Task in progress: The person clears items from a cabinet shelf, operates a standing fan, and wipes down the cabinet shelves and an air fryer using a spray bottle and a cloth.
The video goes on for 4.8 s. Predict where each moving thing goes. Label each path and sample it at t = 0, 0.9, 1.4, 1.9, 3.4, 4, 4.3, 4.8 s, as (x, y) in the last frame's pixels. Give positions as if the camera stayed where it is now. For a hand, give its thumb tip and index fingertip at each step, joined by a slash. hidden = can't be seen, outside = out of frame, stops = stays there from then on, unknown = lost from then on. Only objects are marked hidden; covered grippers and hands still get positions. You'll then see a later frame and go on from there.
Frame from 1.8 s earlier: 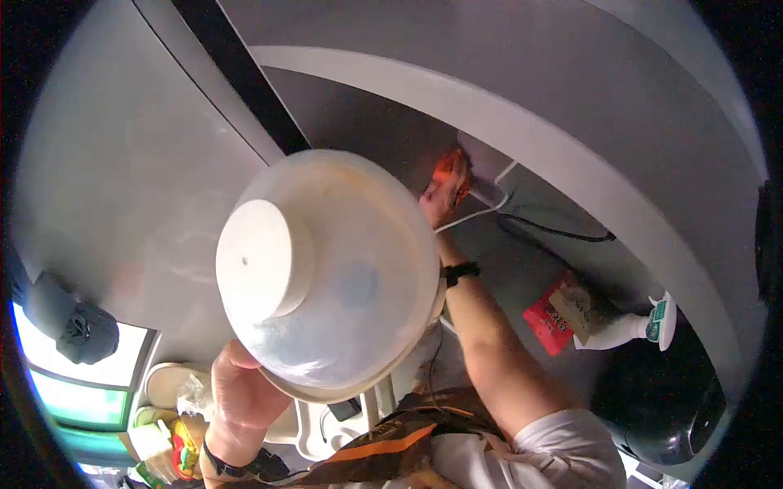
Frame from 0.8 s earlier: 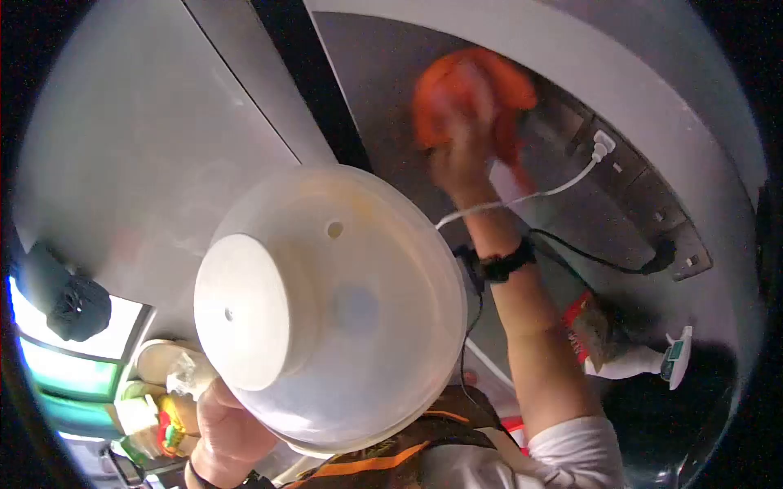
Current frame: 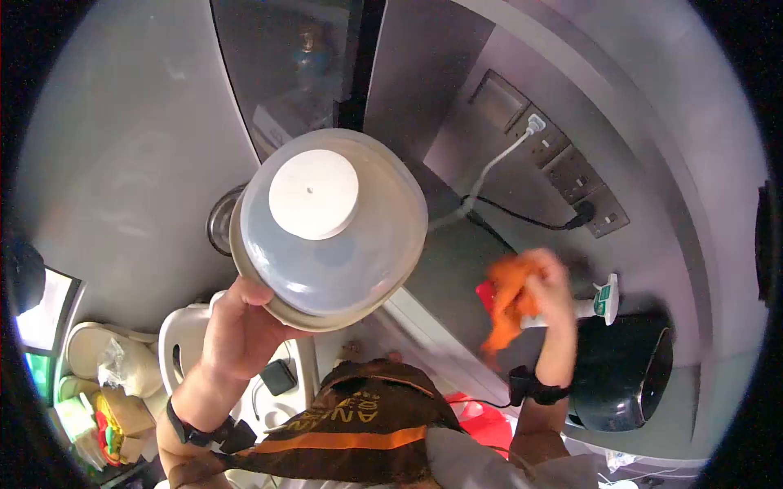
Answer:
beige electric cooker with clear domed lid: (328, 230) (393, 251) (378, 245) (364, 251) (355, 210) (397, 227) (415, 214) (425, 206)
orange cloth: (510, 296) (592, 191) (623, 172) (569, 95) (415, 200) (456, 220) (478, 230) (470, 253)
left hand: (263, 284)/(298, 259) (326, 293)/(355, 267) (313, 285)/(337, 256) (302, 294)/(326, 266) (248, 271)/(284, 227) (343, 264)/(364, 242) (380, 240)/(391, 231) (394, 256)/(378, 234)
right hand: (523, 271)/(516, 252) (606, 208)/(609, 184) (609, 164)/(615, 155) (548, 84)/(537, 70) (390, 192)/(410, 179) (439, 236)/(460, 218) (449, 248)/(460, 223) (541, 287)/(566, 279)

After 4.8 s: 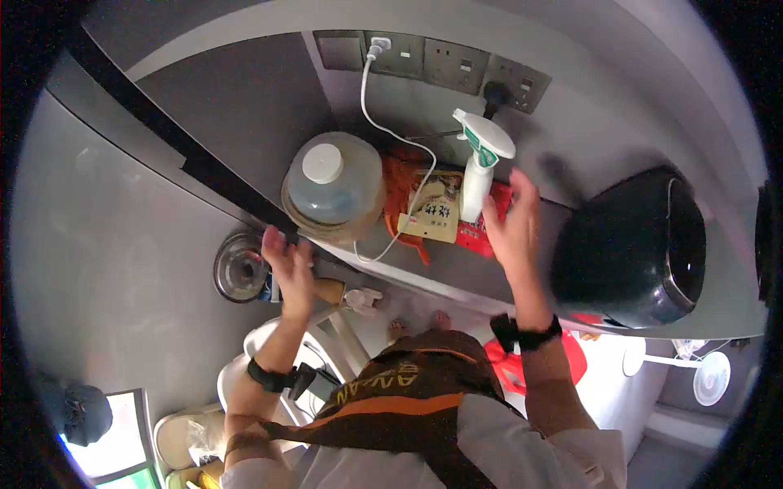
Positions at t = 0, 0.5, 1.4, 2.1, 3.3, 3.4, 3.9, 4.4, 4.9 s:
orange cloth: (399, 199) (399, 199) (399, 199) (399, 199) (399, 199) (399, 199) (447, 195) (492, 209) (525, 297)
white spray bottle: (478, 174) (554, 201) (568, 196) stops
red food packet: (482, 224) (482, 224) (483, 194) (317, 98) (346, 114) stops
beige food packet: (432, 205) (446, 195) (273, 99) hidden (347, 104) (347, 104) (347, 104) hidden hidden
left hand: (315, 243)/(298, 231) (437, 223)/(444, 202) (241, 108)/(231, 108) (326, 123)/(325, 115) (335, 229)/(341, 227) (338, 280)/(344, 266) (282, 476)/(342, 448) outside (539, 287)/(558, 266)
right hand: (482, 198)/(509, 175) (546, 198)/(558, 190) (486, 219)/(490, 201) (337, 80)/(329, 66) (448, 185)/(447, 178) (421, 205)/(421, 193) (491, 221)/(491, 217) (472, 210)/(474, 188) (535, 298)/(539, 287)

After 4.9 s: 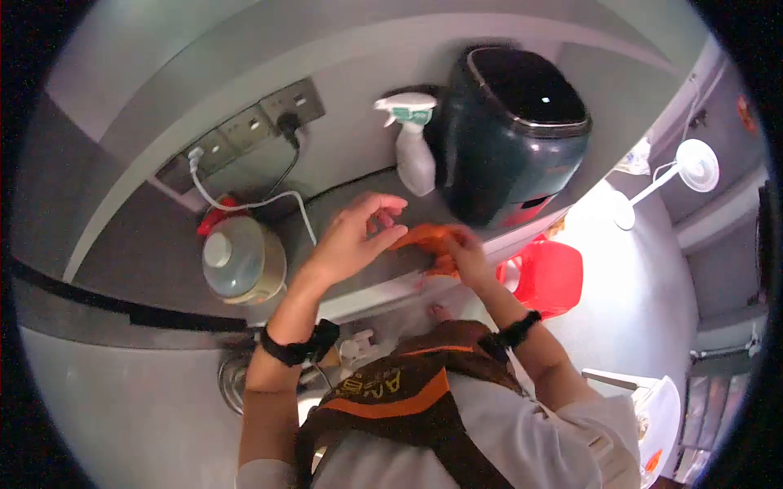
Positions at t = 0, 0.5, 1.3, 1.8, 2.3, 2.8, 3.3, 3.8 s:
orange cloth: (431, 246) (537, 162) (584, 209) (564, 243) (558, 264) (550, 277) (554, 272) (572, 197)
white spray bottle: (412, 147) (412, 147) (412, 147) (403, 147) (401, 232) (426, 225) (487, 236) (431, 245)
left hand: (399, 232)/(402, 204) (559, 93)/(548, 69) (451, 119)/(415, 104) (412, 131)/(398, 124) (435, 224)/(436, 194) (451, 195)/(452, 172) (525, 224)/(528, 197) (449, 222)/(442, 190)
right hand: (447, 240)/(444, 229) (507, 179)/(533, 150) (576, 194)/(588, 169) (582, 249)/(574, 231) (578, 263)/(570, 244) (571, 273)/(567, 252) (572, 269)/(567, 247) (544, 207)/(556, 184)

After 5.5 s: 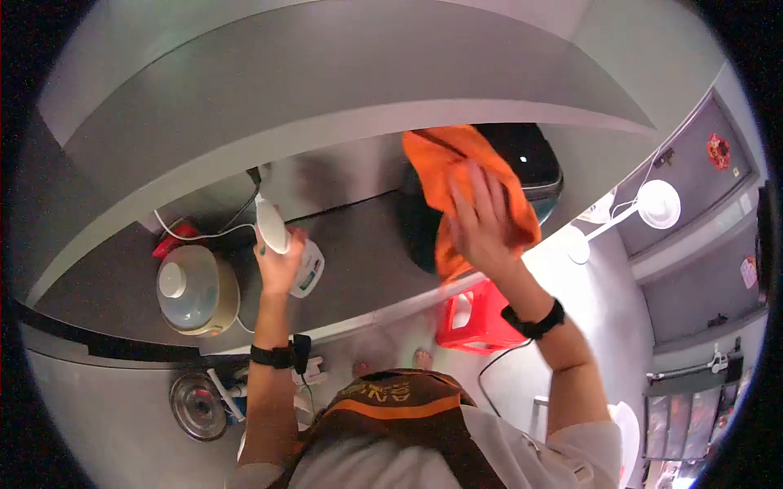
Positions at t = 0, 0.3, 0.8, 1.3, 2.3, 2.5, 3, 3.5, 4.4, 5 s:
orange cloth: (467, 196) (492, 245) (526, 221) (522, 217) (547, 188) (547, 221) (544, 196) (440, 260) (432, 226) (462, 213)
left hand: (304, 232)/(282, 212) (272, 286)/(241, 270) (491, 144)/(455, 109) (467, 151)/(442, 109) (471, 146)/(447, 111) (470, 147)/(447, 111) (471, 150)/(447, 113) (419, 167)/(407, 139) (452, 197)/(434, 186) (356, 157)/(367, 151)
right hand: (461, 214)/(451, 184) (455, 247)/(459, 240) (555, 181)/(559, 171) (505, 219)/(512, 203) (554, 139)/(536, 124) (520, 231)/(542, 207) (535, 187)/(534, 170) (430, 259)/(426, 240) (562, 165)/(556, 150) (557, 165)/(553, 152)

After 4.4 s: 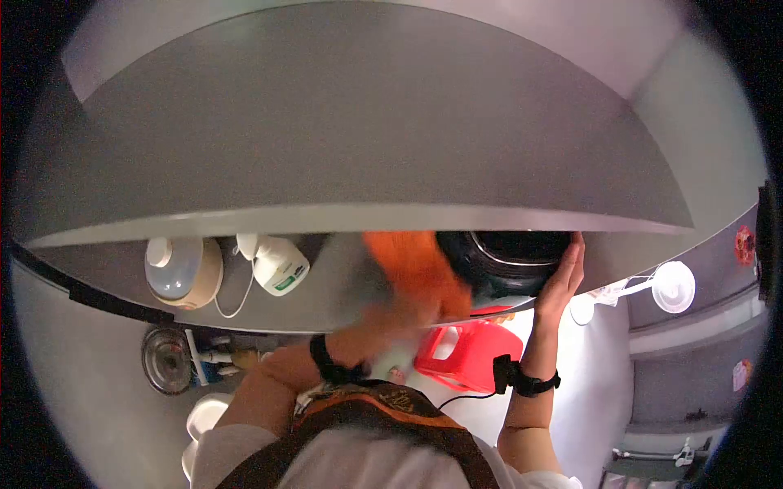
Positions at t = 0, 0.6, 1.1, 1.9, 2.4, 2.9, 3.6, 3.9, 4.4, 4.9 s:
orange cloth: (418, 269) (449, 268) (484, 266) (503, 232) (565, 264) (500, 220) (502, 278) (527, 284) (523, 296) (430, 183)
left hand: (448, 245)/(433, 227) (358, 178)/(374, 172) (494, 289)/(499, 262) (527, 208)/(526, 174) (557, 296)/(587, 262) (538, 183)/(520, 151) (459, 302)/(480, 272) (513, 311)/(529, 286) (502, 303)/(508, 291) (462, 161)/(460, 150)
right hand: (576, 243)/(576, 221) (570, 242)/(572, 223) (575, 244)/(577, 221) (575, 247)/(584, 224) (583, 264)/(605, 248) (595, 285)/(604, 244) (600, 296)/(607, 260) (599, 301)/(606, 260) (586, 302)/(585, 269) (573, 294)/(574, 264)

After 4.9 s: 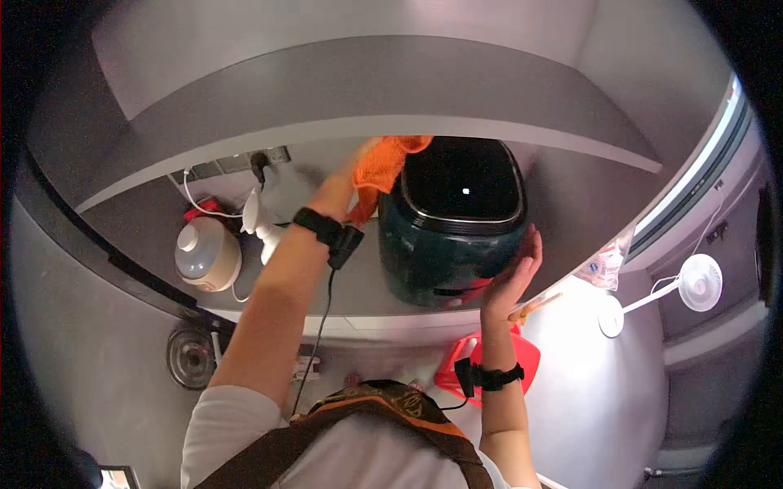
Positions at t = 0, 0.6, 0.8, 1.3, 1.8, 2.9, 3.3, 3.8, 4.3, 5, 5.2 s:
orange cloth: (382, 167) (488, 189) (486, 203) (423, 190) (462, 202) (374, 322) (415, 238) (523, 253) (470, 313) (316, 231) (367, 229)
left hand: (403, 146)/(408, 139) (517, 182)/(519, 177) (518, 244)/(522, 235) (413, 171)/(409, 141) (515, 220)/(521, 185) (386, 351)/(388, 338) (310, 220)/(318, 203) (402, 223)/(376, 181) (313, 254)/(318, 221) (254, 317)/(253, 306) (255, 311)/(253, 300)
right hand: (531, 257)/(536, 231) (530, 255)/(532, 229) (548, 266)/(541, 242) (550, 284)/(545, 258) (531, 310)/(524, 287) (381, 308)/(380, 298) (385, 250)/(372, 222) (493, 254)/(516, 231) (465, 317)/(471, 309) (317, 249)/(316, 232) (355, 243)/(368, 226)

